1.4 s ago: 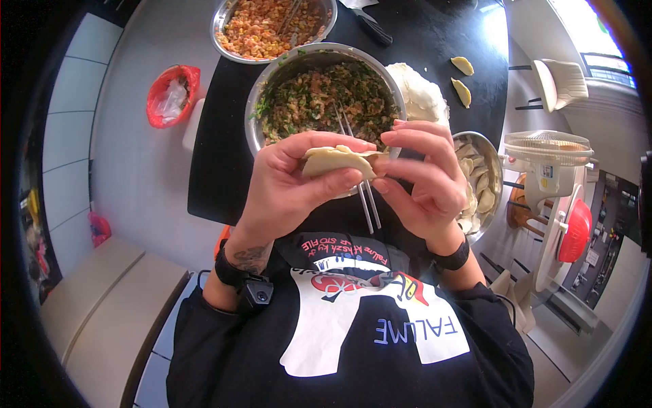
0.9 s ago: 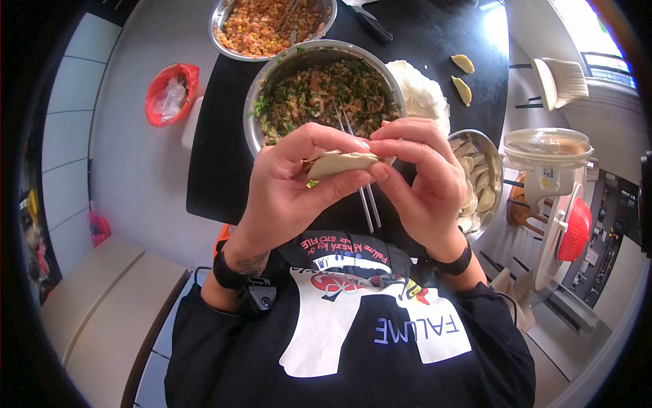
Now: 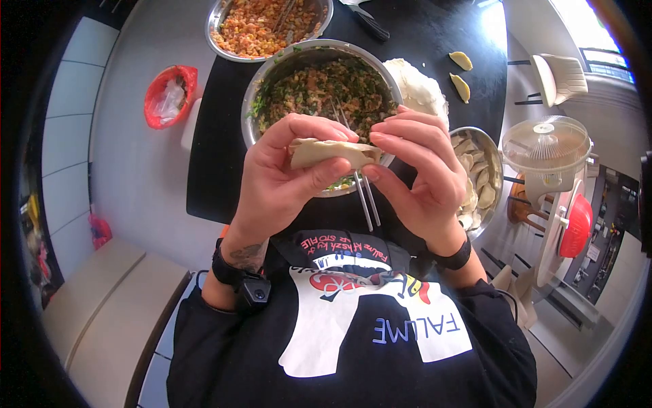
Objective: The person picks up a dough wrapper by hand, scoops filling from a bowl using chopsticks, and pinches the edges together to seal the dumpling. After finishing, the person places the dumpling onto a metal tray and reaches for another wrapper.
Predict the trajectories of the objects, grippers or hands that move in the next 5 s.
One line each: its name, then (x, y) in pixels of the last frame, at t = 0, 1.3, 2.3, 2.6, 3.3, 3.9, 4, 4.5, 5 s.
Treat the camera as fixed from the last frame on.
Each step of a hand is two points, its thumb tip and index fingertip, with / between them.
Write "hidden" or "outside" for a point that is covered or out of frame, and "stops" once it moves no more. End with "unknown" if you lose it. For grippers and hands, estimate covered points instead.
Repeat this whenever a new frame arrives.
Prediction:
crescent-shaped dumpling: (334, 154) (336, 157) (338, 156) (338, 156) (342, 158) (362, 162) (368, 160) (362, 167) (360, 169)
left hand: (344, 167)/(338, 139) (347, 168)/(344, 142) (355, 171)/(350, 145) (353, 172)/(348, 145) (359, 177)/(353, 129) (334, 157)/(346, 140) (336, 159)/(346, 144) (341, 170)/(345, 148) (342, 171)/(346, 151)
right hand: (363, 173)/(371, 142) (361, 174)/(370, 141) (373, 169)/(378, 151) (375, 164)/(381, 140) (380, 153)/(369, 148) (380, 166)/(383, 151) (375, 166)/(377, 147) (364, 177)/(361, 158) (362, 178)/(361, 157)

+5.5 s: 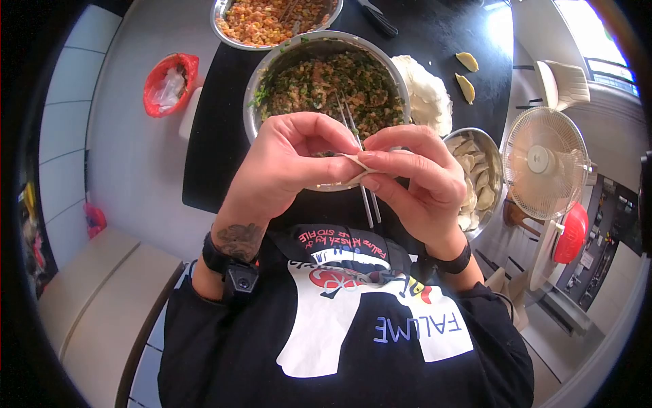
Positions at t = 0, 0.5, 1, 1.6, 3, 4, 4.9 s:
crescent-shaped dumpling: (367, 167) (370, 168) (375, 170) (364, 168) (379, 167) (364, 161) (386, 160)
left hand: (352, 169)/(347, 151) (349, 171)/(351, 158) (348, 166)/(354, 151) (335, 165)/(352, 146) (345, 160)/(342, 140) (345, 172)/(343, 139) (349, 162)/(342, 125)
right hand: (365, 180)/(362, 156) (367, 176)/(366, 159) (363, 179)/(362, 154) (368, 175)/(365, 157) (360, 175)/(366, 152) (370, 169)/(369, 158) (368, 159)/(372, 148)

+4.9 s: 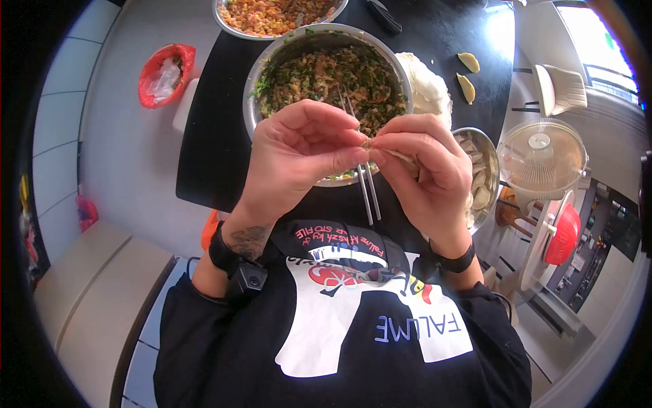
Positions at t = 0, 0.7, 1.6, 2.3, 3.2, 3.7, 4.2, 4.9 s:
crescent-shaped dumpling: (395, 156) (396, 151) (371, 149) (367, 144) (368, 140) (373, 143) (374, 144) (370, 154)
left hand: (357, 157)/(351, 119) (363, 158)/(370, 135) (347, 113)/(375, 128) (355, 132)/(375, 123) (347, 129)/(370, 121) unknown
right hand: (377, 155)/(382, 144) (378, 150)/(389, 141) (358, 156)/(366, 135) (382, 162)/(385, 145) (384, 161)/(386, 140) (391, 161)/(400, 145) unknown

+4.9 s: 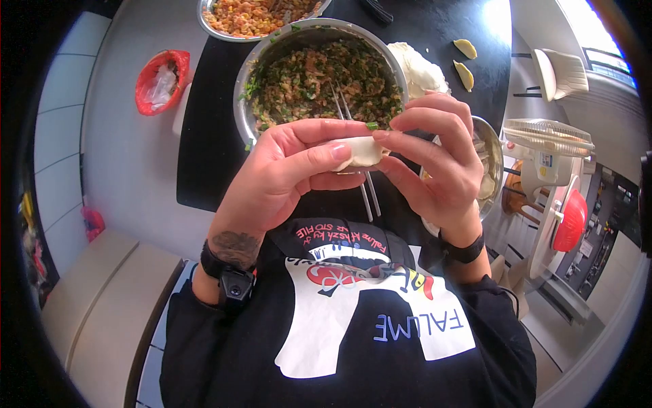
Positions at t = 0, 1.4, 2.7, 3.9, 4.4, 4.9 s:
crescent-shaped dumpling: (360, 152) (361, 149) (367, 159) (373, 134) (372, 127) (375, 132)
left hand: (341, 142)/(364, 126) (342, 133)/(368, 128) (316, 107)/(373, 133) (334, 127)/(351, 132) (323, 118)/(347, 103) (319, 117)/(345, 106)
right hand: (384, 161)/(385, 138) (373, 171)/(371, 148) (354, 171)/(349, 151) (420, 125)/(400, 112) (417, 140)/(403, 111) (399, 146)/(410, 115)

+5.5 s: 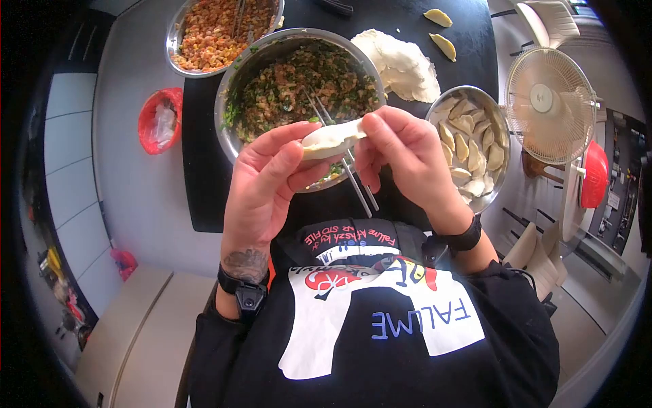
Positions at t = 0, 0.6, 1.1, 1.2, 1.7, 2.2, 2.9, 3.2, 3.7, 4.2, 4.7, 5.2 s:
crescent-shaped dumpling: (332, 140) (370, 127) (367, 123) (369, 122) (353, 129) (454, 37) stops
left hand: (289, 145)/(308, 123) (300, 133)/(335, 132) (314, 130)/(325, 161) (312, 130)/(325, 151) (332, 147)/(306, 99) (263, 110)/(244, 85) (264, 109)/(252, 87) (274, 120)/(266, 95) (262, 136)/(251, 109) (262, 135)/(252, 108) unknown
right hand: (372, 122)/(358, 140) (365, 151)/(365, 113) unknown

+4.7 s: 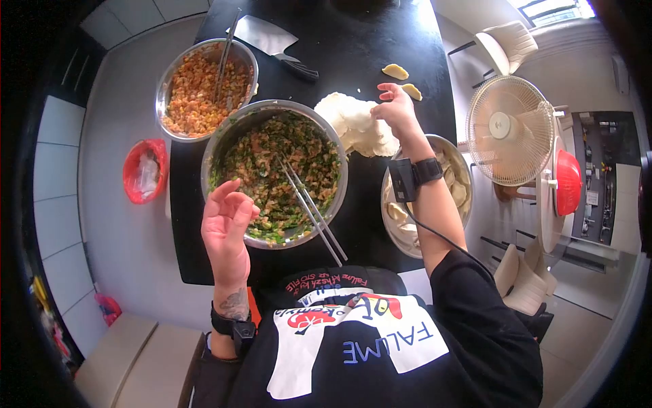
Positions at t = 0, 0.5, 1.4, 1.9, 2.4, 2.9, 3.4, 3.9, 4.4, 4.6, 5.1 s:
round dough wrapper: hidden hidden (374, 112) (362, 92) (371, 60) (353, 121) (334, 141) (346, 146) (344, 149) (343, 148) (351, 153)
right hand: (372, 112)/(378, 88) (364, 104)/(365, 80) (370, 111)/(367, 100) (367, 86)/(365, 84) (380, 54)/(377, 49) (363, 108)/(354, 93) (344, 157)/(340, 149) (359, 158)/(354, 158) (357, 158)/(352, 157) (359, 158)/(351, 155) (369, 145)/(356, 145)

